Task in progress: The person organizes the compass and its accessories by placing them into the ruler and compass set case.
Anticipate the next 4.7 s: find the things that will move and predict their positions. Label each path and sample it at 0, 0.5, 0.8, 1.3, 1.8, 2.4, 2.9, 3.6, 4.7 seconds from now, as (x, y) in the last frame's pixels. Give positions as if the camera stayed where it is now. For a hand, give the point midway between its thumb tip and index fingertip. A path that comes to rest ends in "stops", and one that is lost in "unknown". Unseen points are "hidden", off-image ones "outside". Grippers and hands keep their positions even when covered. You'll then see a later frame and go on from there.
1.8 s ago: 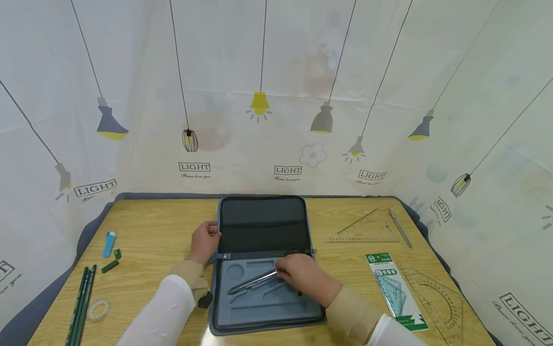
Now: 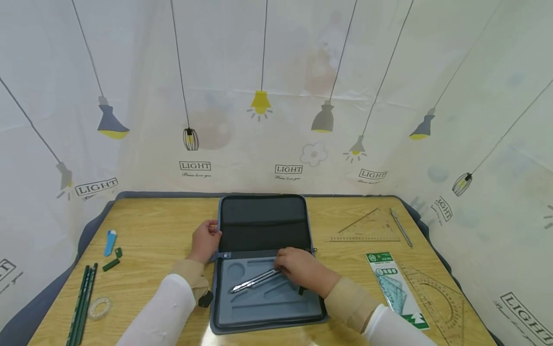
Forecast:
slim silver divider compass: (401, 228) (401, 228) (401, 228) (401, 228) (398, 224) (401, 229) (402, 234) (404, 234) (392, 251)
right hand: (277, 265) (279, 267) (279, 268) (319, 231) (393, 238) (397, 252) (393, 250) (395, 247) (398, 248)

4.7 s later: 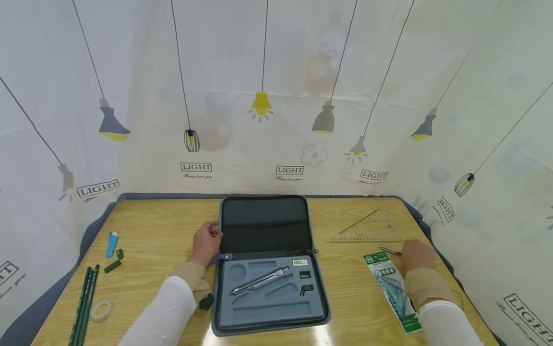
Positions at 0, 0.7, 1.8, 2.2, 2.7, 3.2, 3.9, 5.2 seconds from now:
slim silver divider compass: (394, 252) (384, 243) (289, 263) (262, 281) (254, 292) (254, 293) (255, 293) (263, 289)
right hand: (400, 249) (387, 248) (302, 257) (278, 271) (271, 279) (269, 279) (270, 278) (328, 234)

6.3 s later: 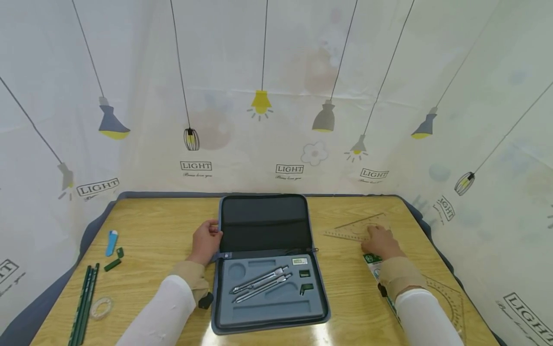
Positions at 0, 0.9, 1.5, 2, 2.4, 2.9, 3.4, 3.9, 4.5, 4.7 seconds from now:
clear 30-60 set square: (365, 230) (359, 232) (360, 232) (361, 232) (363, 232) (363, 231) (362, 231) (362, 229) (359, 206) (357, 199)
right hand: (362, 232) (366, 230) (368, 234) (370, 238) (371, 243) (371, 243) (370, 241) (369, 234) (363, 205) (363, 197)

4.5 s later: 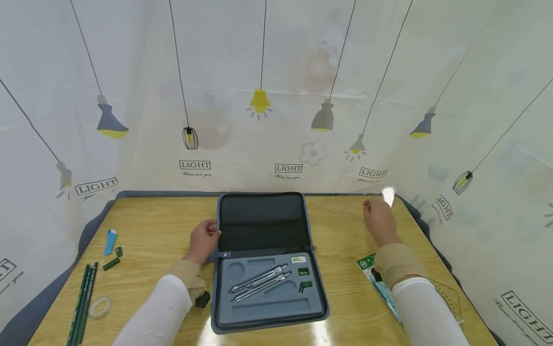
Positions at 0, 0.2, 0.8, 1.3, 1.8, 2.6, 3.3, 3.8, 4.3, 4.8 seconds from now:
clear 30-60 set square: (358, 205) (356, 198) (362, 184) (345, 184) (289, 194) (274, 199) (270, 206) (272, 208) (275, 214) (278, 221)
right hand: (362, 204) (362, 196) (368, 186) (346, 185) (299, 191) (284, 192) (277, 202) (282, 208) (283, 215) (297, 199)

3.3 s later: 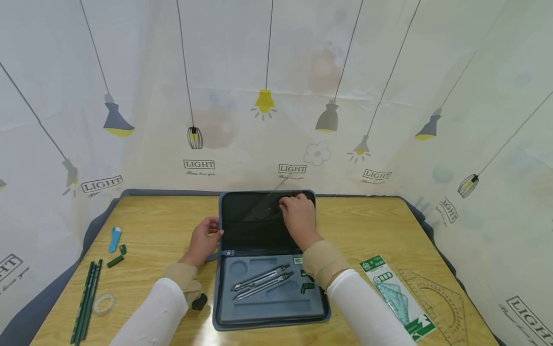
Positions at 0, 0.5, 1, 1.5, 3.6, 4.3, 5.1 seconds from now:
clear 30-60 set square: (273, 207) (275, 209) (278, 214) (281, 221) (285, 228) stops
clear set square with protractor: (440, 302) (440, 302) (440, 302) (440, 302) (430, 290) stops
right hand: (280, 202) (285, 209) (287, 215) (301, 200) (422, 293) (419, 280) (423, 277)

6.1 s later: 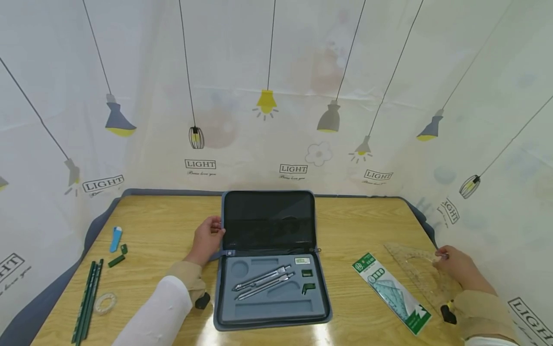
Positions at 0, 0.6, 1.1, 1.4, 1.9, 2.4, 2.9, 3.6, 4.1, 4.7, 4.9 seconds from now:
clear set square with protractor: (420, 259) (410, 229) (356, 204) (320, 201) (285, 201) (266, 204) (263, 206) (262, 210) (264, 210) (270, 214) (270, 217)

